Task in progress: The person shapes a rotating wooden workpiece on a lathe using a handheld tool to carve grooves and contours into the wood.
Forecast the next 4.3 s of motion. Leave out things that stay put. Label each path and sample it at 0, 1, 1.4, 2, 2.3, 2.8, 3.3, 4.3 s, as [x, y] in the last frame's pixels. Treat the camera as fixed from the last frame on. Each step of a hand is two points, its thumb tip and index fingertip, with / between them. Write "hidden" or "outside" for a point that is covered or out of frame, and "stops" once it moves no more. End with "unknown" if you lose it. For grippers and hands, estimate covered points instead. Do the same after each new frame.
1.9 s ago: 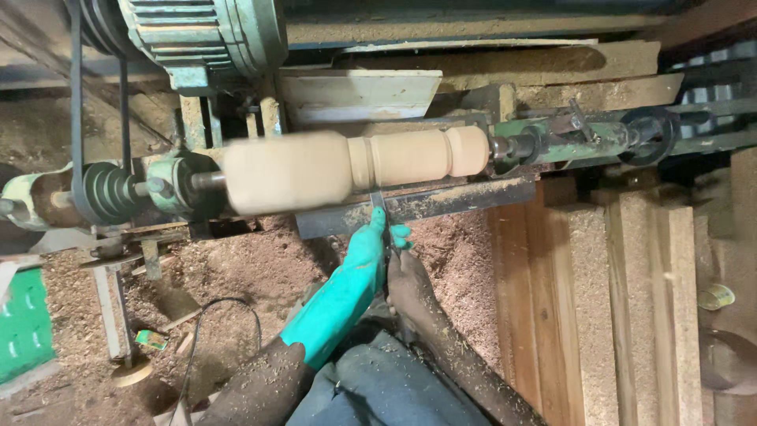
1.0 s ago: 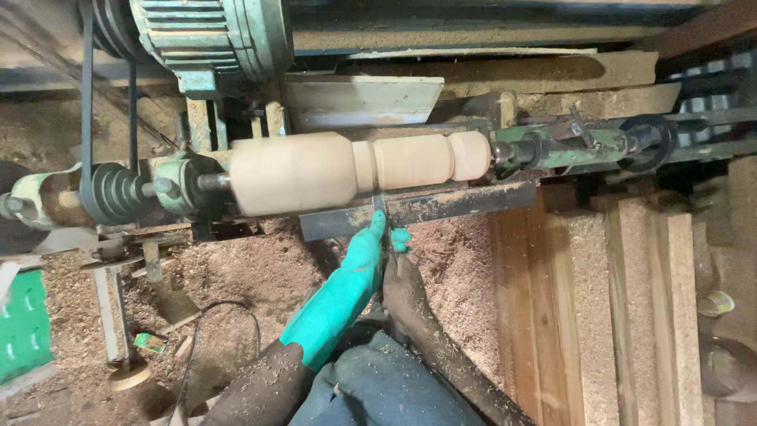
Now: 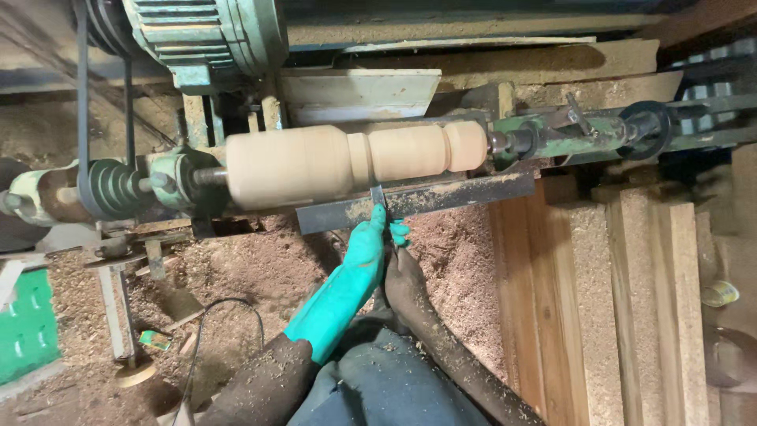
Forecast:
narrow metal turning chisel: [387, 237] [405, 247] [395, 245] [385, 242] [388, 241] [386, 242] [386, 238] [385, 232]
right hand: [393, 256]/[391, 255] [406, 244]/[404, 260] [397, 246]/[396, 270] [386, 250]/[384, 260] [394, 251]/[389, 261] [388, 251]/[383, 261] [390, 249]/[389, 255] [391, 241]/[385, 252]

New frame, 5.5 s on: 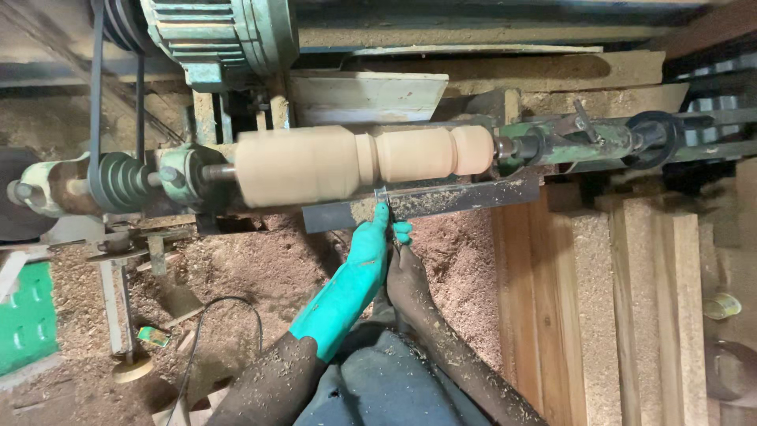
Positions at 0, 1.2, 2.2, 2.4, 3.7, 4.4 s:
narrow metal turning chisel: [389, 237] [388, 240] [39, 392] outside hidden hidden
wide flat skew chisel: hidden hidden outside outside [330, 303] [497, 248]
left hand: [382, 206]/[398, 219] [378, 210]/[397, 221] [184, 421]/[186, 408] outside/[156, 425] [254, 343]/[269, 312] [389, 299]/[390, 288]
right hand: [394, 250]/[394, 253] [390, 251]/[391, 253] [69, 415]/[73, 378] outside [322, 344]/[347, 318] [467, 287]/[484, 270]

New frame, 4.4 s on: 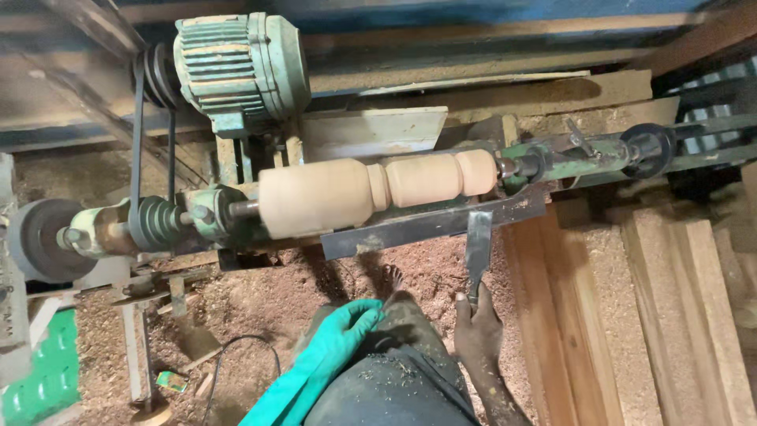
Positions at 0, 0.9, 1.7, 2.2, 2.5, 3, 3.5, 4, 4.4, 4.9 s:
wide flat skew chisel: [477, 263] [409, 239] [400, 242] [400, 246] [402, 243] [406, 235] [411, 234] [409, 233] [407, 236] [403, 242]
left hand: [374, 315]/[377, 306] [384, 232]/[393, 249] [378, 233]/[388, 249] [379, 234]/[386, 253] [381, 236]/[388, 254] [384, 230]/[393, 247] [387, 230]/[396, 249] [385, 230]/[396, 247] [382, 231]/[393, 249] [380, 233]/[388, 247]
right hand: [450, 302]/[467, 286] [423, 261]/[419, 233] [409, 271]/[410, 244] [403, 274]/[407, 249] [411, 275]/[410, 247] [424, 264]/[419, 236] [430, 256]/[422, 231] [434, 260]/[423, 233] [421, 259]/[418, 231] [415, 269]/[417, 245]

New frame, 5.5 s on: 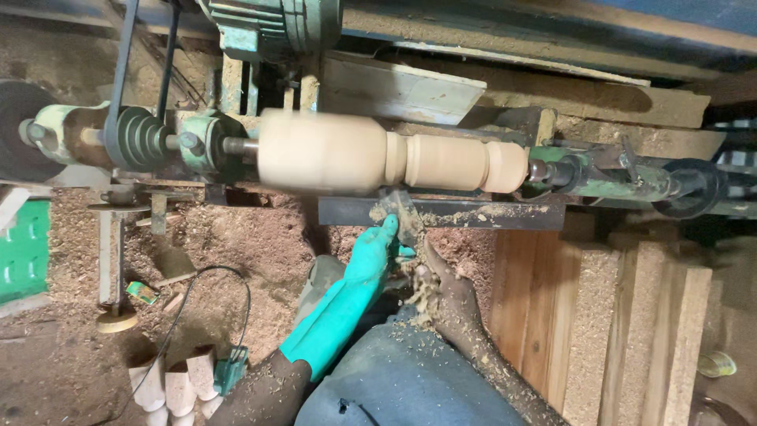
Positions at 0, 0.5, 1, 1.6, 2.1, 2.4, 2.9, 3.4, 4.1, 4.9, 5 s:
wide flat skew chisel: [415, 234] [425, 227] [423, 225] [427, 253] [440, 239] [440, 241] [437, 241] [437, 243] [437, 239] [448, 245] [448, 242]
left hand: [391, 220]/[398, 241] [400, 217]/[409, 235] [398, 216]/[403, 237] [414, 242]/[420, 246] [431, 244]/[437, 249] [432, 247]/[434, 251] [431, 251]/[432, 249] [434, 251]/[442, 253] [434, 246]/[435, 249] [445, 252]/[444, 254] [445, 252]/[444, 255]
right hand: [423, 270]/[428, 236] [438, 260]/[441, 229] [433, 251]/[437, 215] [423, 295]/[440, 268] [419, 275]/[437, 256] [419, 282]/[437, 260] [418, 287]/[435, 264] [424, 286]/[439, 264] [430, 277]/[447, 253] [423, 282]/[441, 265] [421, 282]/[438, 266]

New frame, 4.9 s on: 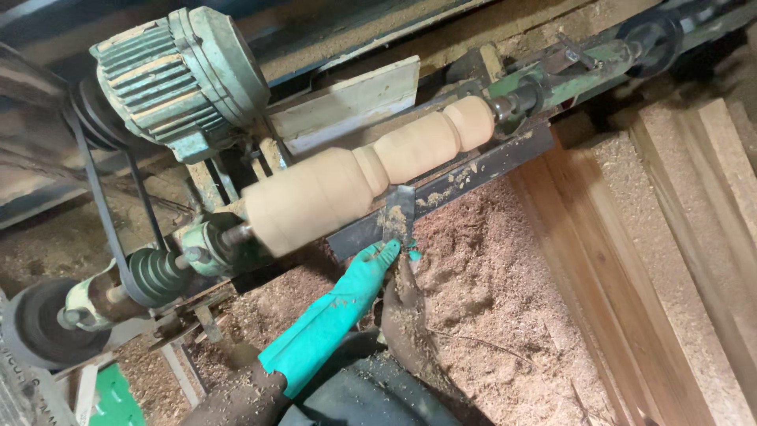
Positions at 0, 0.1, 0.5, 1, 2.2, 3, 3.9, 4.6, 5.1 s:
wide flat skew chisel: [399, 235] [398, 233] [396, 231] [392, 229] [377, 237] [376, 239] [382, 238] [391, 236] [409, 245]
left hand: [396, 245]/[402, 245] [396, 244]/[402, 245] [389, 247]/[394, 247] [385, 247]/[389, 246] [376, 257]/[378, 252] [378, 254]/[392, 252] [382, 256]/[382, 253] [387, 254]/[392, 252] [407, 260]/[415, 258]
right hand: [391, 281]/[402, 256] [391, 282]/[402, 258] [391, 282]/[401, 256] [390, 285]/[398, 254] [390, 287]/[402, 255] [390, 285]/[394, 253] [385, 284]/[394, 258] [393, 291]/[402, 273] [412, 288]/[423, 268]

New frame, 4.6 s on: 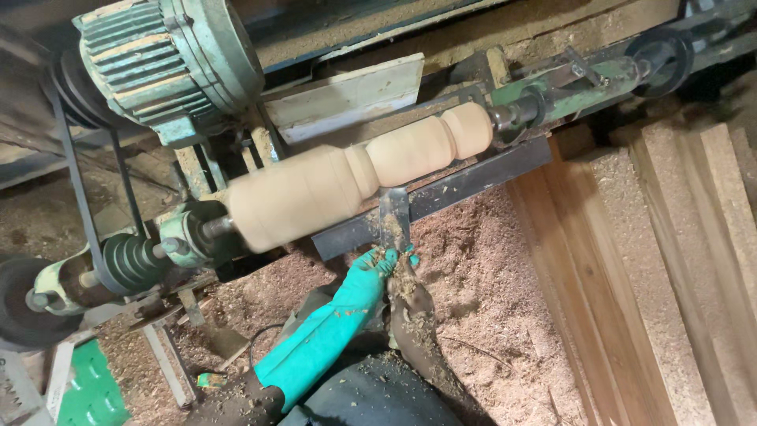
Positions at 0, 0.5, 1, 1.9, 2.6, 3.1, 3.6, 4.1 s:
wide flat skew chisel: [396, 238] [414, 248] [438, 213] [444, 202] [452, 200] [454, 201] [450, 202] [442, 199]
left hand: [392, 256]/[396, 253] [412, 263]/[419, 261] [436, 225]/[441, 223] [442, 218]/[441, 217] [453, 217]/[456, 215] [456, 215]/[458, 208] [449, 219]/[449, 218] [440, 214]/[443, 216]
right hand: [395, 293]/[404, 275] [415, 291]/[426, 271] [434, 260]/[446, 239] [444, 250]/[451, 226] [457, 245]/[463, 223] [464, 239]/[469, 218] [452, 244]/[458, 225] [439, 251]/[447, 232]

